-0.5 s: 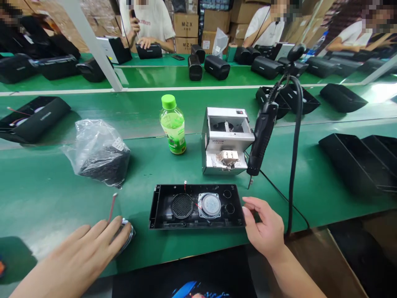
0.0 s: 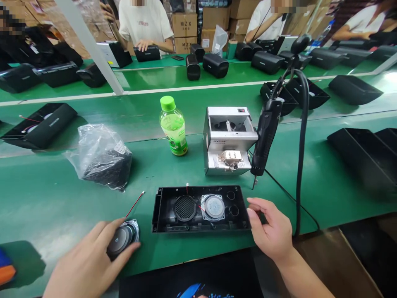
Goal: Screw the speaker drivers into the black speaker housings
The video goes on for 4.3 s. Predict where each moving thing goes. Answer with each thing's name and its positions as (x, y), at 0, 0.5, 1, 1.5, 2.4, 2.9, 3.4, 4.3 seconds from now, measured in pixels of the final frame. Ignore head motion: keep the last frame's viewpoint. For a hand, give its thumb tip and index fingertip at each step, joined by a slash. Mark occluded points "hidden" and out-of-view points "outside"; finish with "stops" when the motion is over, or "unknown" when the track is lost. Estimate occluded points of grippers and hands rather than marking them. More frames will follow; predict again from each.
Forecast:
silver speaker driver with red wire: (123, 238) (159, 220) (180, 210) (185, 208) (188, 204) (187, 205) stops
left hand: (124, 239)/(120, 224) (141, 227)/(161, 206) (169, 218)/(185, 206) (172, 215)/(190, 207) (180, 211)/(182, 201) (181, 205)/(184, 202) (178, 208)/(184, 204) (175, 216)/(176, 189)
right hand: (251, 209)/(248, 203) (252, 207)/(250, 202) (250, 206)/(248, 202) (250, 204)/(247, 201) (250, 203)/(247, 199) (250, 203)/(247, 199) (249, 203)/(246, 199) (263, 180)/(279, 157)

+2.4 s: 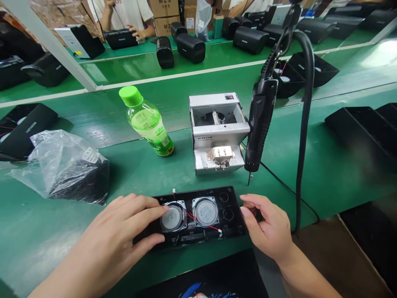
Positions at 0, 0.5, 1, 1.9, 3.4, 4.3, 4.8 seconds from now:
black electric screwdriver: (260, 124) (260, 124) (260, 124) (260, 124) hidden (258, 158) (246, 158)
left hand: (163, 228)/(167, 213) (166, 219)/(172, 212) (165, 219)/(172, 213) (160, 232)/(160, 199) (197, 216)/(201, 206) (204, 221)/(205, 206) (203, 221)/(203, 207)
right hand: (246, 205)/(242, 201) (245, 205)/(242, 201) (245, 205)/(241, 202) (259, 178)/(276, 151) unknown

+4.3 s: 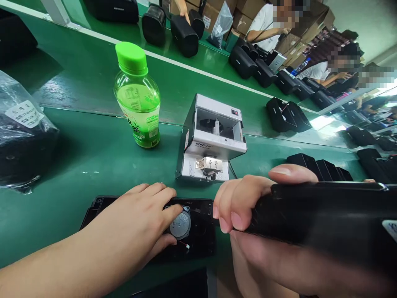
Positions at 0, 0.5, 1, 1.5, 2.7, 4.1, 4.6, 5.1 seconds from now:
right hand: (341, 212)/(280, 178) (325, 205)/(259, 176) (270, 212)/(263, 194) (292, 231)/(242, 206) unknown

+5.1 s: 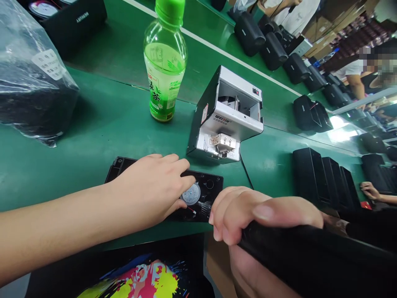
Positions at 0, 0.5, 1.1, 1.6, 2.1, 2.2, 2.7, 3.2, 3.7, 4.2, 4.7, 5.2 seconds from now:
black electric screwdriver: hidden hidden hidden hidden hidden hidden (223, 146) hidden hidden hidden (238, 136) hidden
left hand: (181, 203)/(184, 188) (182, 202)/(184, 187) (185, 201)/(187, 184) (183, 216)/(189, 204) (183, 220)/(190, 207) (180, 219)/(190, 207) (183, 220)/(189, 207) (188, 227)/(193, 205) (183, 228)/(194, 205) (189, 227)/(194, 204) (189, 210)/(186, 203) (182, 196)/(190, 179)

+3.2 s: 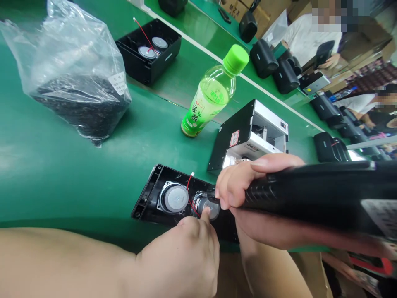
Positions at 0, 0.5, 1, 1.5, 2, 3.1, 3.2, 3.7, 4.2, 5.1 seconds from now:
black electric screwdriver: (316, 195) hidden (327, 179) (317, 194) hidden hidden hidden (303, 294) hidden outside
left hand: (209, 246)/(212, 224) (203, 247)/(213, 224) (209, 247)/(214, 223) (205, 227)/(203, 219) (203, 212)/(212, 197) (188, 187)/(188, 187) (189, 186)/(188, 187) (189, 187)/(189, 188) (186, 186)/(191, 188) (188, 189)/(191, 192)

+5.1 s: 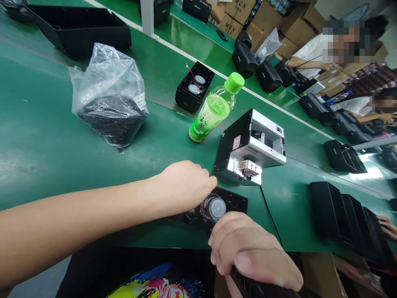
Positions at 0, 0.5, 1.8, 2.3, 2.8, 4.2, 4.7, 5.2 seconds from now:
black electric screwdriver: (257, 283) (256, 275) (383, 160) (348, 170) (293, 162) hidden outside outside
left hand: (197, 189)/(200, 191) (187, 208)/(186, 199) (171, 197)/(190, 193) (173, 199)/(189, 195) (180, 205)/(190, 198) (176, 202)/(186, 194) (176, 198)/(191, 192) (176, 195)/(190, 191)
right hand: (239, 271)/(228, 275) (228, 258)/(224, 255) outside/(347, 138) outside/(319, 147) (377, 174)/(267, 153) unknown

